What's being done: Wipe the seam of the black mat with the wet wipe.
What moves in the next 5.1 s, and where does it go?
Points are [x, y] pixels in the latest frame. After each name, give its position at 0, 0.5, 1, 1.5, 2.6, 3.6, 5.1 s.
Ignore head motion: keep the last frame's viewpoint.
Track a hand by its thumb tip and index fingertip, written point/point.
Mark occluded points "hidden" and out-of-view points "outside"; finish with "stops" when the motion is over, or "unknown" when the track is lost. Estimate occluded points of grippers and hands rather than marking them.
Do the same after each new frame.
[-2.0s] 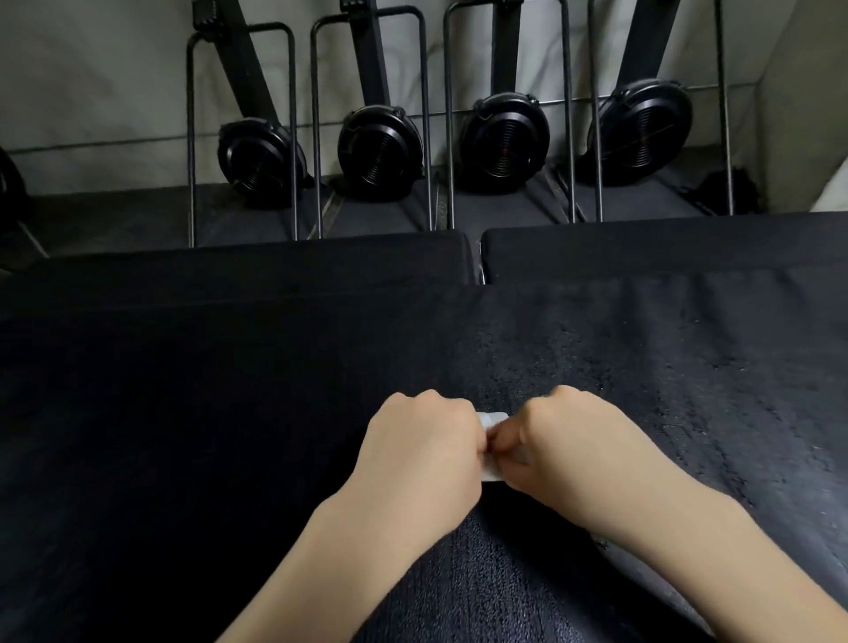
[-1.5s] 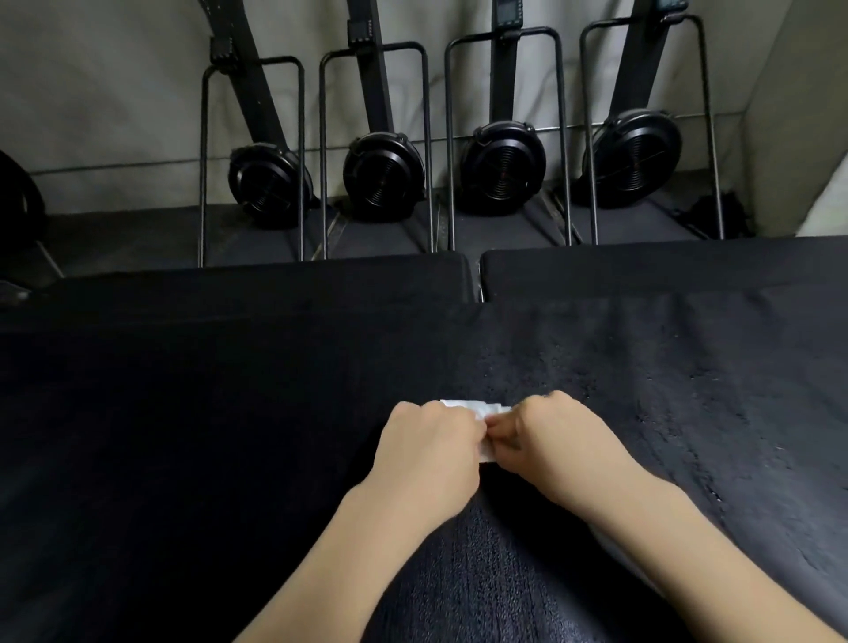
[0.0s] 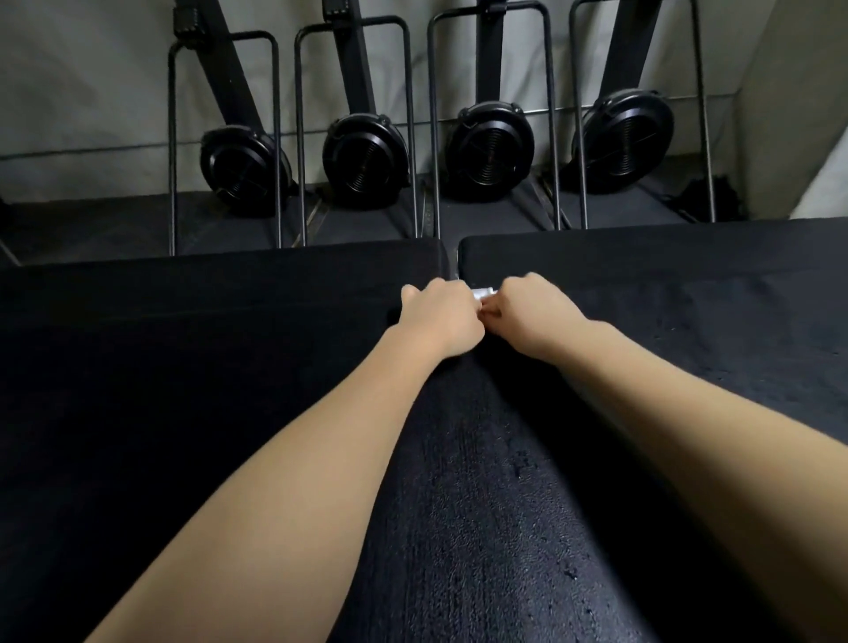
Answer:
white wet wipe: [481, 298] [538, 418] [549, 475] [557, 487] [553, 482] [582, 627] outside
left hand: [463, 314]/[486, 319] [533, 428]/[566, 427] [542, 476]/[519, 490] [555, 489]/[555, 482] [542, 484]/[555, 475] [509, 622]/[557, 626] outside
right hand: [477, 312]/[491, 316] [547, 434]/[555, 436] [539, 465]/[564, 456] [567, 491]/[546, 483] [563, 487]/[558, 492] outside outside

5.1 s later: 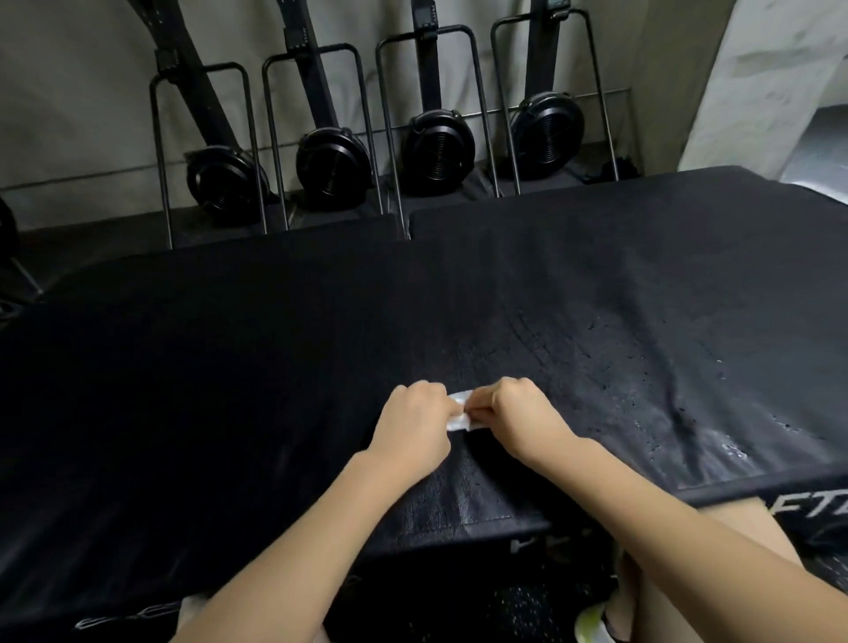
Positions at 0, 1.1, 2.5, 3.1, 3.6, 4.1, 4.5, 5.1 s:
white wet wipe: [462, 411] [434, 537] [532, 483] [518, 434] [486, 346] [494, 368] [472, 305] [479, 318]
left hand: [429, 417]/[453, 419] [419, 555]/[427, 563] [536, 514]/[536, 511] [516, 476]/[519, 465] [486, 358]/[485, 362] [493, 390]/[492, 387] [475, 304]/[470, 308] [476, 337]/[470, 338]
right hand: [482, 418]/[480, 427] [445, 555]/[444, 551] [542, 503]/[538, 501] [531, 455]/[532, 462] [496, 361]/[493, 364] [501, 379]/[498, 387] [482, 317]/[475, 321] [488, 333]/[487, 333]

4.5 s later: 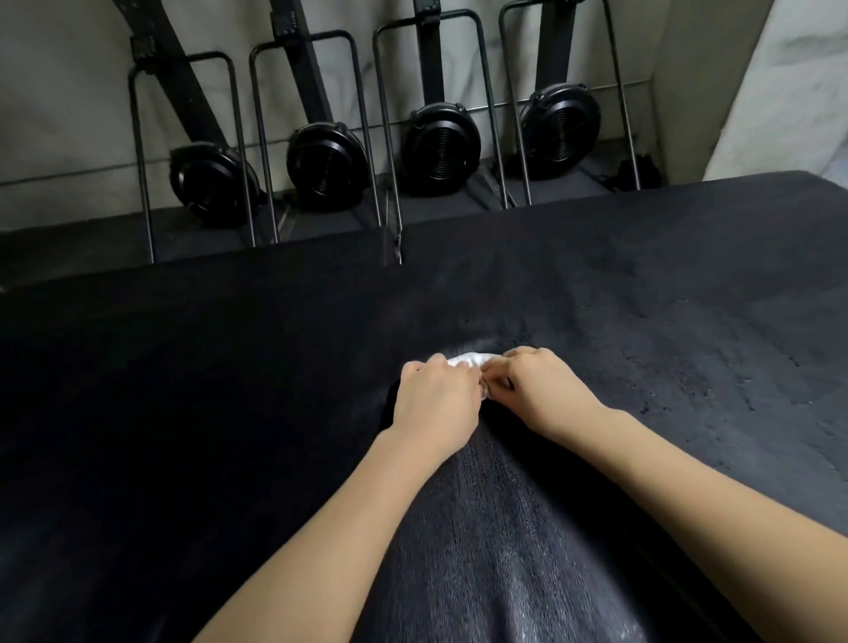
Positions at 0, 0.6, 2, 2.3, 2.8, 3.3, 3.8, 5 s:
white wet wipe: [476, 369] [485, 389] [367, 347] [377, 430] [397, 365] [468, 325] [459, 299] [485, 293]
left hand: [479, 372]/[472, 373] [480, 417]/[472, 423] [355, 358]/[369, 352] [361, 442]/[370, 449] [390, 369]/[388, 384] [466, 339]/[476, 320] [455, 301]/[458, 308] [478, 293]/[480, 310]
right hand: [489, 385]/[480, 389] [497, 410]/[496, 408] [382, 353]/[394, 371] [396, 444]/[403, 451] [410, 374]/[429, 386] [482, 334]/[491, 350] [470, 307]/[481, 322] [496, 304]/[512, 312]

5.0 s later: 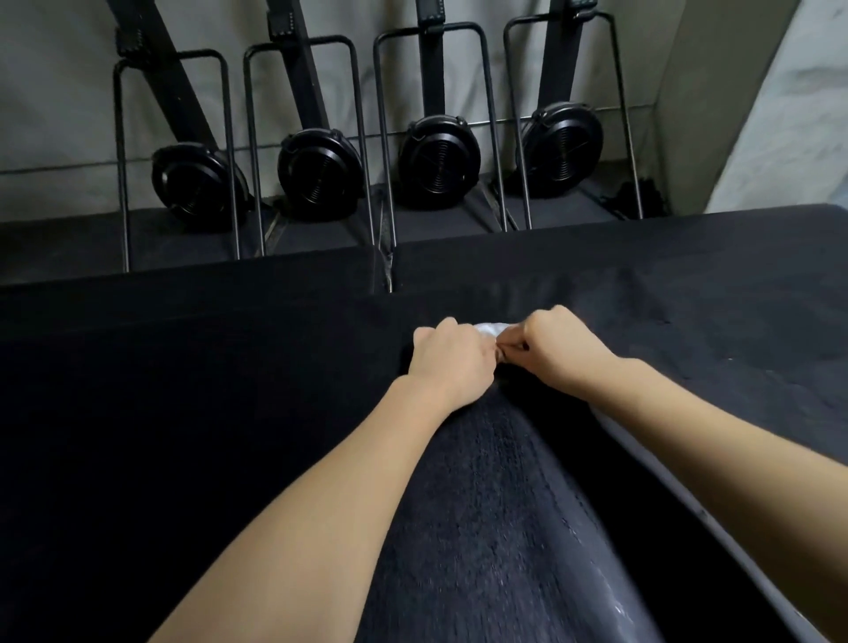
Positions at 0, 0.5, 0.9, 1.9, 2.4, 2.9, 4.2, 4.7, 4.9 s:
white wet wipe: [492, 337] [555, 596] outside outside outside outside outside outside outside
left hand: [484, 338]/[485, 357] [561, 634]/[551, 622] outside outside outside outside outside outside outside
right hand: [504, 350]/[524, 363] [576, 635]/[566, 626] outside outside outside outside outside outside outside

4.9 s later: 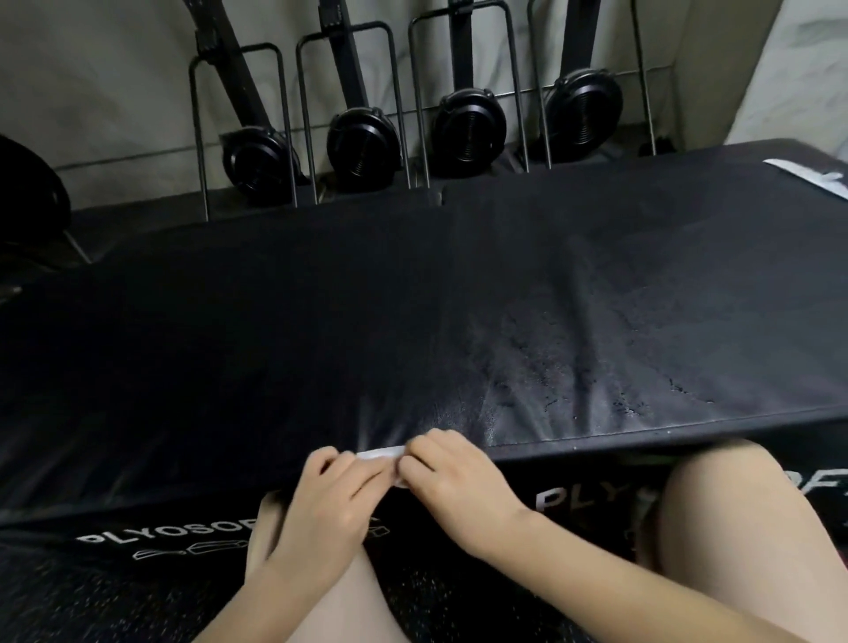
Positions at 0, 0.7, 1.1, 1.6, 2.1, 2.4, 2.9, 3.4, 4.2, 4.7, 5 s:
white wet wipe: [386, 461] [473, 418] [460, 338] [459, 315] [457, 298] [450, 271] [452, 261] [442, 228] [434, 218] [464, 210] [473, 239]
left hand: [378, 473]/[396, 473] [460, 430]/[476, 422] [443, 358]/[455, 352] [445, 340]/[455, 331] [444, 320]/[450, 312] [444, 295]/[443, 285] [446, 255]/[449, 259] [438, 224]/[444, 223] [427, 215]/[435, 214] [458, 207]/[464, 217] [470, 233]/[468, 242]
right hand: [405, 466]/[415, 478] [488, 428]/[482, 419] [475, 342]/[475, 349] [468, 323]/[470, 329] [463, 301]/[461, 307] [460, 277]/[457, 281] [460, 258]/[468, 276] [454, 232]/[455, 238] [439, 218]/[442, 229] [468, 211]/[476, 219] [473, 235]/[483, 251]

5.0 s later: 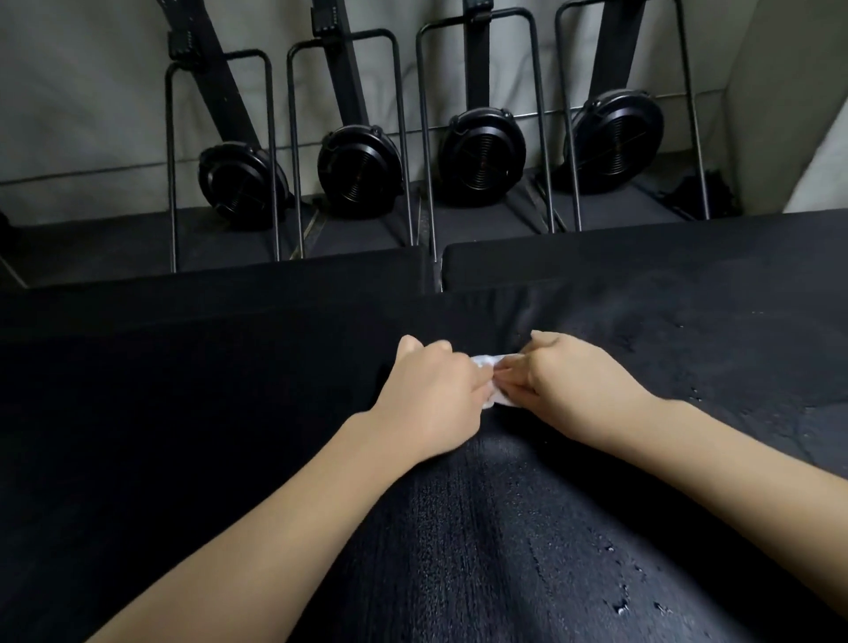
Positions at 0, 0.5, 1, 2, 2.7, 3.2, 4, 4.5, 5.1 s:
white wet wipe: [493, 378] [491, 342] [528, 481] [549, 533] outside outside outside outside outside
left hand: [488, 372]/[483, 380] [481, 345]/[484, 356] [514, 520]/[519, 492] [547, 558]/[541, 538] outside outside unknown
right hand: [493, 379]/[508, 389] [501, 342]/[509, 361] [543, 493]/[534, 492] [568, 531]/[562, 541] outside outside outside unknown

